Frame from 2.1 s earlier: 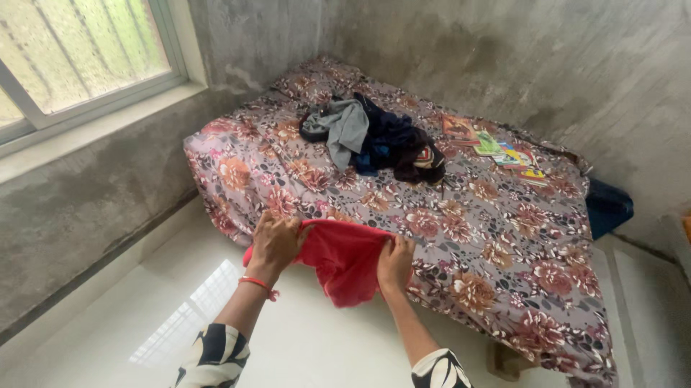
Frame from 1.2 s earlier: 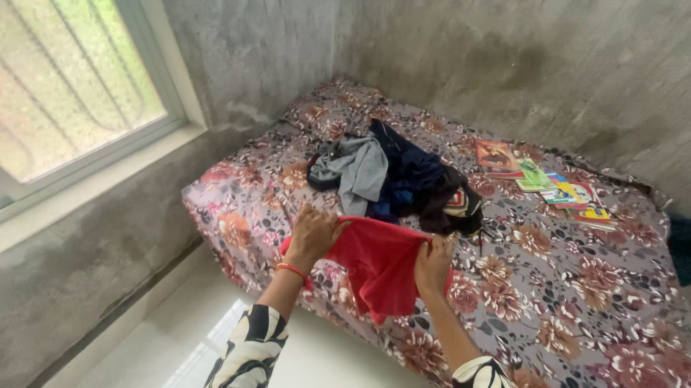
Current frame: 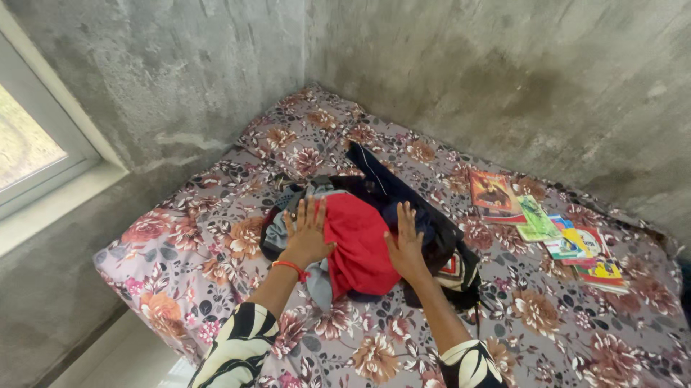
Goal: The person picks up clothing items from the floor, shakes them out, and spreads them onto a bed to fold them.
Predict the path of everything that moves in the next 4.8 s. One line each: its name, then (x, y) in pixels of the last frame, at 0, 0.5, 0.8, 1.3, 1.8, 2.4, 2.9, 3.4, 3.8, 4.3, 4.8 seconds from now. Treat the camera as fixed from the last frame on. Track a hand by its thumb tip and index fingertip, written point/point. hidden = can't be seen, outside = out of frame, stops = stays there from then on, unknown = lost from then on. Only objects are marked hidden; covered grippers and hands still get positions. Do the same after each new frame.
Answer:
red T-shirt: (356, 244) (357, 243) (357, 243) (357, 243) (357, 243) (353, 237) (362, 243) (378, 247) (413, 296) (488, 339) (566, 363)
left hand: (337, 245)/(322, 197) (320, 256)/(305, 218) (310, 260)/(304, 221) (316, 253)/(313, 215) (319, 255)/(324, 217) (323, 242)/(307, 206) (338, 244)/(331, 233) (374, 245)/(371, 239) (432, 269)/(437, 263) (569, 310)/(577, 302) (611, 308)/(618, 300)
right hand: (385, 234)/(401, 204) (397, 255)/(417, 233) (385, 269)/(408, 250) (381, 273)/(405, 255) (380, 273)/(403, 257) (377, 280)/(399, 267) (362, 281)/(381, 265) (360, 287)/(389, 270) (395, 307)/(419, 298) (465, 372)/(474, 375) outside

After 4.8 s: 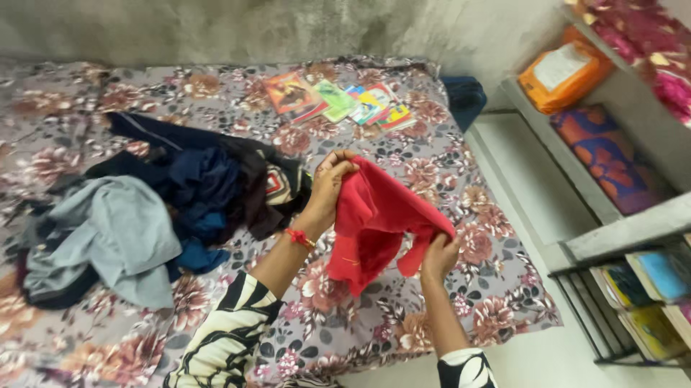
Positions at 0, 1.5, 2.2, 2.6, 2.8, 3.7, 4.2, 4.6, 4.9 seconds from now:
red T-shirt: (380, 216) (519, 160) (406, 242) (402, 240) (399, 242) (429, 239) (421, 228) (431, 232) (430, 225)
left hand: (351, 163)/(352, 154) (504, 127)/(507, 113) (339, 223)/(335, 212) (338, 266)/(337, 258) (342, 273)/(341, 265) (446, 234)/(443, 227) (458, 189)/(457, 176) (451, 173)/(449, 169) (447, 159)/(446, 153)
right hand: (444, 232)/(454, 229) (594, 164)/(603, 159) (375, 277)/(368, 265) (385, 276)/(383, 268) (389, 279)/(388, 271) (479, 239)/(474, 236) (497, 215)/(496, 208) (498, 225)/(503, 225) (499, 235)/(501, 235)

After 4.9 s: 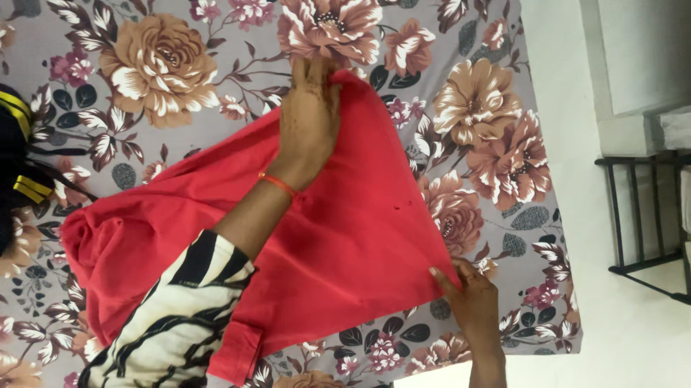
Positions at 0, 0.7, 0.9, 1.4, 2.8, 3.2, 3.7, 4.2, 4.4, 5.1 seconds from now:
red T-shirt: (292, 237) (329, 194) (333, 196) (289, 202) (254, 215) (250, 231) (253, 236) (245, 234) (230, 227) (198, 213)
left hand: (334, 85)/(331, 67) (376, 22)/(374, 6) (387, 30)/(387, 24) (382, 179)/(383, 134) (323, 204)/(312, 163) (323, 213)/(312, 174) (324, 214)/(311, 184) (312, 208)/(299, 179) (266, 203)/(266, 185) (90, 196)/(63, 169)
right hand: (434, 272)/(445, 266) (478, 245)/(484, 243) (487, 237)/(494, 234) (421, 239)/(437, 210) (340, 149)/(360, 107) (322, 123)/(341, 81) (276, 135)/(277, 91) (260, 130)/(257, 88) (226, 129)/(222, 91) (137, 122)/(123, 110)

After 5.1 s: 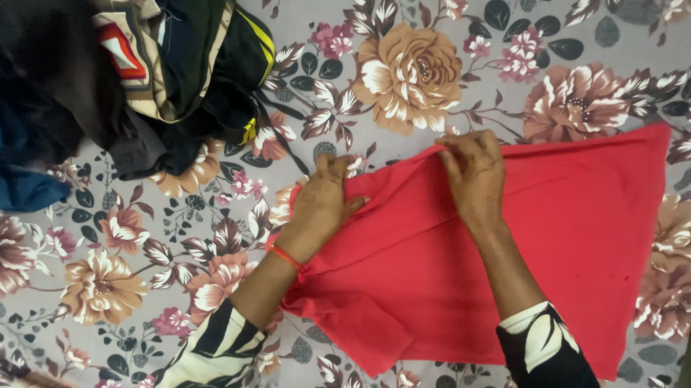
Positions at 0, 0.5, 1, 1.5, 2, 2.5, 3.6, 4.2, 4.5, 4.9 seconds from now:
red T-shirt: (453, 253) (449, 238) (458, 237) (469, 249) (472, 266) (470, 259) stops
left hand: (362, 197)/(351, 165) (355, 145)/(348, 89) (381, 174)/(368, 130) (438, 224)/(426, 176) (553, 359)/(540, 309) (542, 355)/(536, 306) (547, 338)/(540, 292) (545, 336)/(539, 291) stops
right hand: (444, 153)/(442, 140) (447, 148)/(468, 106) (446, 184)/(484, 141) (485, 227)/(527, 186) (595, 338)/(650, 314) (596, 348)/(642, 328) (660, 383)/outside (650, 380)/outside (643, 383)/outside (637, 384)/outside

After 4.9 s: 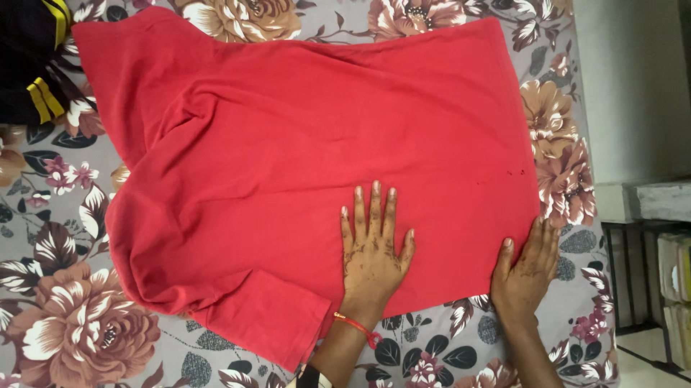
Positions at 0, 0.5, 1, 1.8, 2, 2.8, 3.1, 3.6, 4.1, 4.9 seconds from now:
red T-shirt: (318, 181) (318, 181) (318, 181) (318, 181) (318, 181) (318, 181) (318, 181) (318, 181) (318, 181) (350, 194)
left hand: (411, 229)/(390, 187) (411, 227)/(390, 184) (413, 225)/(392, 181) (427, 235)/(403, 190) (431, 236)/(408, 191) (438, 244)/(417, 199) (439, 241)/(418, 197) (425, 243)/(401, 201) stops
right hand: (507, 240)/(541, 218) (509, 236)/(541, 214) (512, 232)/(545, 209) (527, 233)/(561, 206) (530, 233)/(566, 207) (539, 243)/(574, 218) (478, 247)/(502, 210) (474, 261)/(507, 231) (476, 263)/(509, 235) (533, 249)/(563, 235)

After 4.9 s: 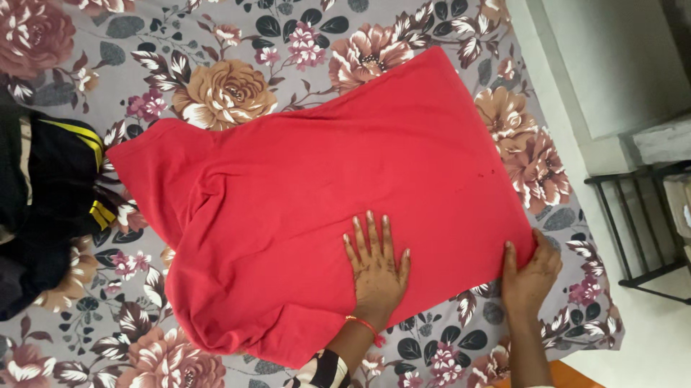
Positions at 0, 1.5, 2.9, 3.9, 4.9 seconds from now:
red T-shirt: (337, 213) (335, 223) (330, 232) (325, 205) (300, 153)
left hand: (407, 251)/(382, 216) (414, 255)/(390, 221) (408, 251)/(383, 216) (267, 153)/(246, 123) (246, 78)/(220, 39)
right hand: (508, 245)/(535, 231) (505, 257)/(526, 242) (494, 233)/(515, 225) (435, 61)/(432, 29) (407, 45)/outside

